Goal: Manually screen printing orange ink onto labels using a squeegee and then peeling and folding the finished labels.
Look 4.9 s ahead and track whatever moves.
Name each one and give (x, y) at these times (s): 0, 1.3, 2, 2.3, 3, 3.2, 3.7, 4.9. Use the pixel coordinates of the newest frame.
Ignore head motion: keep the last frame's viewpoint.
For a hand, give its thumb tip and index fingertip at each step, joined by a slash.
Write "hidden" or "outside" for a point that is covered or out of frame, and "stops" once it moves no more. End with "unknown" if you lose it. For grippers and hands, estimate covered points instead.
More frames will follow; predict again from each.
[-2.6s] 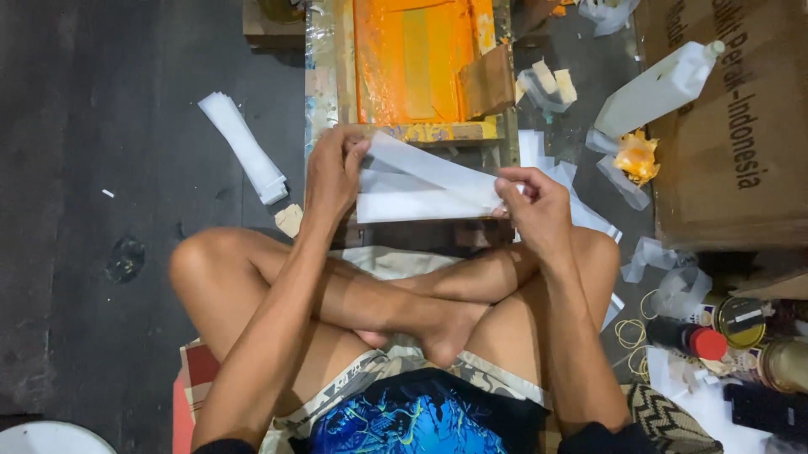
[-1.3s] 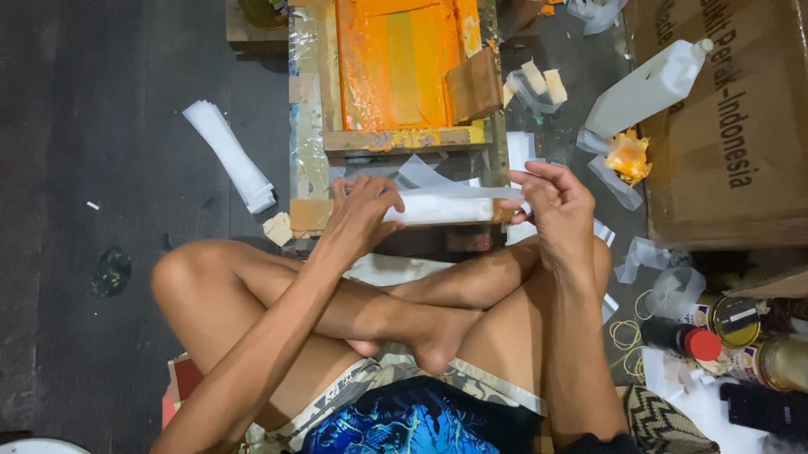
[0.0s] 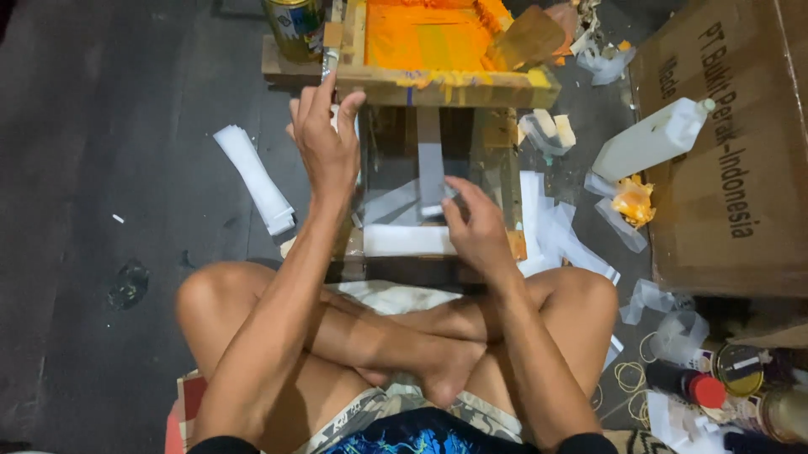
wooden screen printing frame with orange ink: (432, 44) (439, 29) (428, 62) (426, 89) stops
wooden squeegee: (528, 40) (528, 40) (528, 40) (528, 40) (491, 127) (465, 82) (424, 79) (422, 76)
translucent white label strip: (431, 161) (429, 136) (427, 159) hidden hidden hidden hidden hidden
left hand: (362, 95)/(338, 70) (358, 75)/(341, 44) (360, 145)/(345, 130) (355, 180)/(350, 167) (384, 109)/(358, 115) (378, 107)/(361, 111) (372, 110)/(357, 113) (369, 105)/(357, 108)
right hand: (447, 205)/(446, 182) (429, 191)/(428, 175) (435, 195)/(427, 184) (437, 197)/(430, 188) (483, 135)/(504, 142) (463, 98)/(466, 89) (432, 97)/(420, 84) (437, 89)/(423, 80)

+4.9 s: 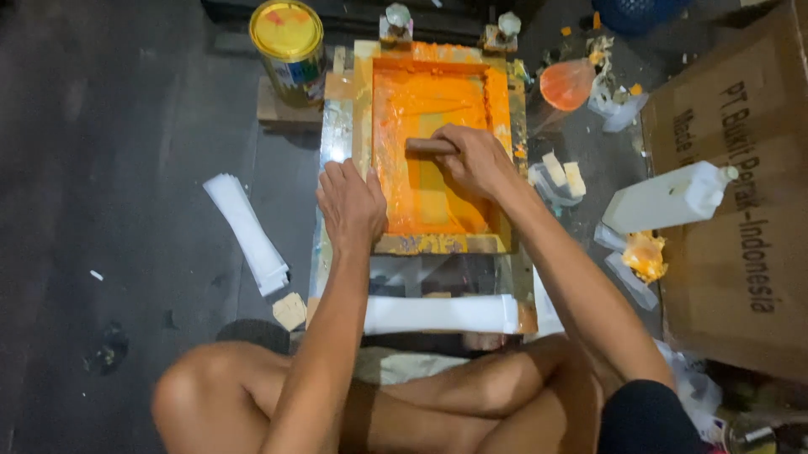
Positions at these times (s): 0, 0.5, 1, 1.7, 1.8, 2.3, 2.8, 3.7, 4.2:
wooden squeegee: (433, 149) (437, 246) (436, 128) (440, 239) (440, 187) (437, 188) (444, 239) (433, 251) (437, 163)
right hand: (448, 156)/(433, 145) (457, 244)/(446, 243) (449, 137)/(432, 126) (460, 237)/(437, 231) (464, 191)/(439, 179) (446, 192)/(429, 191) (459, 236)/(448, 229) (453, 245)/(436, 239) (460, 170)/(438, 155)

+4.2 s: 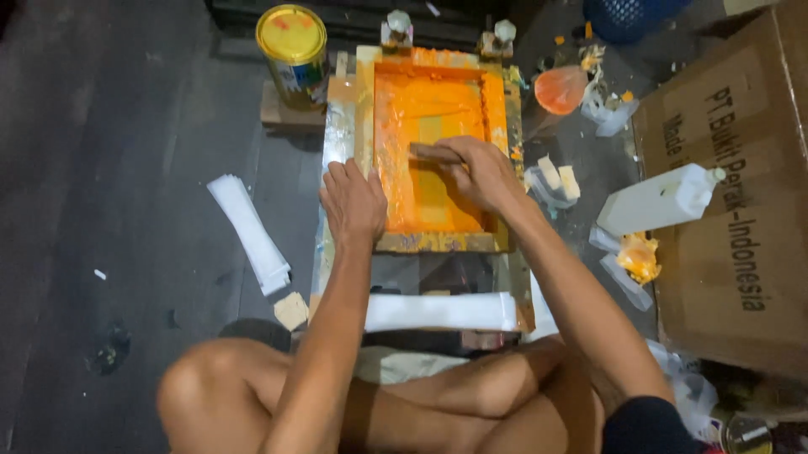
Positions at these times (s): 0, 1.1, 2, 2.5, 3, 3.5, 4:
wooden squeegee: (436, 154) (435, 199) (434, 242) (436, 142) (433, 218) (436, 229) (428, 150)
right hand: (456, 163)/(436, 149) (443, 207)/(425, 203) (449, 240)/(432, 236) (446, 149)/(431, 139) (440, 217)/(432, 217) (443, 230)/(432, 228) (437, 154)/(421, 143)

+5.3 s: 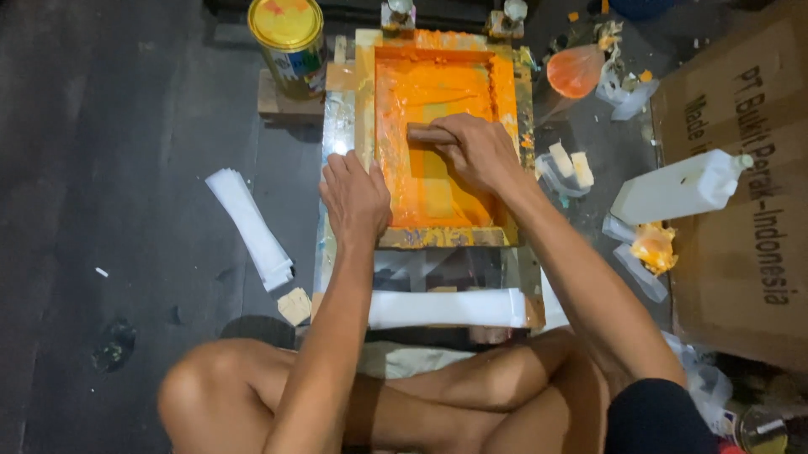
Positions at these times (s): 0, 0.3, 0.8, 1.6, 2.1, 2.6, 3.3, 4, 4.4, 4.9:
wooden squeegee: (433, 135) (439, 227) (439, 193) (439, 236) (442, 183) (435, 164) (442, 153) (441, 235) (443, 213) (439, 148)
right hand: (443, 141)/(427, 130) (456, 229)/(444, 221) (451, 205)/(432, 197) (456, 239)/(440, 230) (458, 189)/(441, 180) (440, 166)/(432, 168) (457, 161)/(437, 152) (451, 236)/(441, 232) (448, 219)/(429, 210) (448, 155)/(433, 146)

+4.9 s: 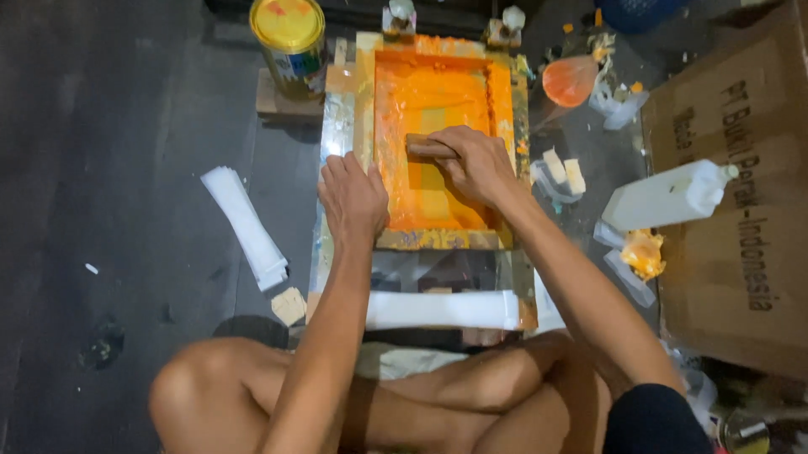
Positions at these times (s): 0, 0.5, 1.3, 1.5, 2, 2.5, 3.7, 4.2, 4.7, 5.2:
wooden squeegee: (433, 148) (437, 239) (431, 145) (434, 208) (438, 241) (434, 130) (434, 126) (433, 231) (422, 205) (424, 157)
left hand: (373, 164)/(356, 160) (368, 170)/(352, 163) (371, 165)/(355, 163) (369, 172)/(353, 166) (370, 169)/(352, 162) (371, 166)/(355, 164) (370, 167)/(357, 164) (366, 167)/(349, 161) (360, 175)/(343, 169) (366, 173)/(351, 167)
right hand: (442, 155)/(427, 146) (456, 244)/(436, 237) (440, 148)/(423, 141) (442, 211)/(427, 203) (456, 247)/(432, 238) (441, 138)/(428, 126) (444, 134)/(427, 120) (450, 234)/(437, 228) (450, 219)/(420, 200) (429, 159)/(418, 156)

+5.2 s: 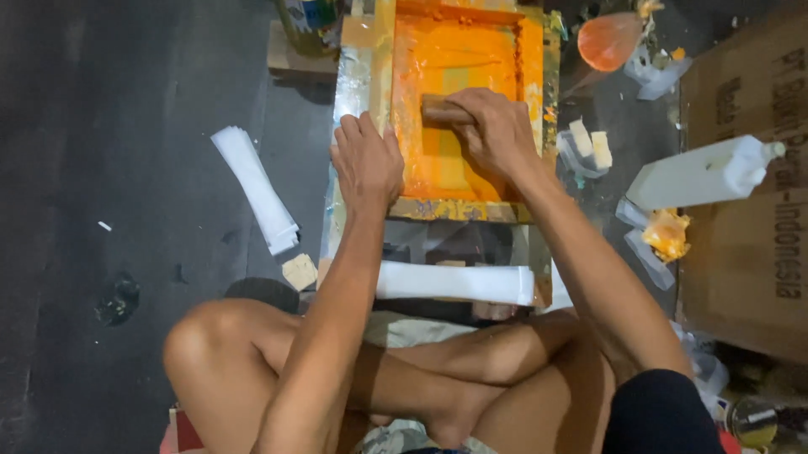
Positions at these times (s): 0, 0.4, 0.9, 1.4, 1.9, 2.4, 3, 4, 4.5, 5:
wooden squeegee: (449, 111) (454, 203) (462, 89) (457, 168) (457, 200) (457, 80) (457, 202) (455, 175) (459, 203) (459, 89)
right hand: (455, 114)/(443, 110) (474, 208)/(455, 199) (472, 93)/(464, 85) (468, 170)/(461, 169) (472, 205)/(456, 199) (467, 87)/(453, 76) (478, 210)/(460, 200) (471, 181)/(458, 172) (473, 210)/(458, 200) (464, 98)/(453, 83)

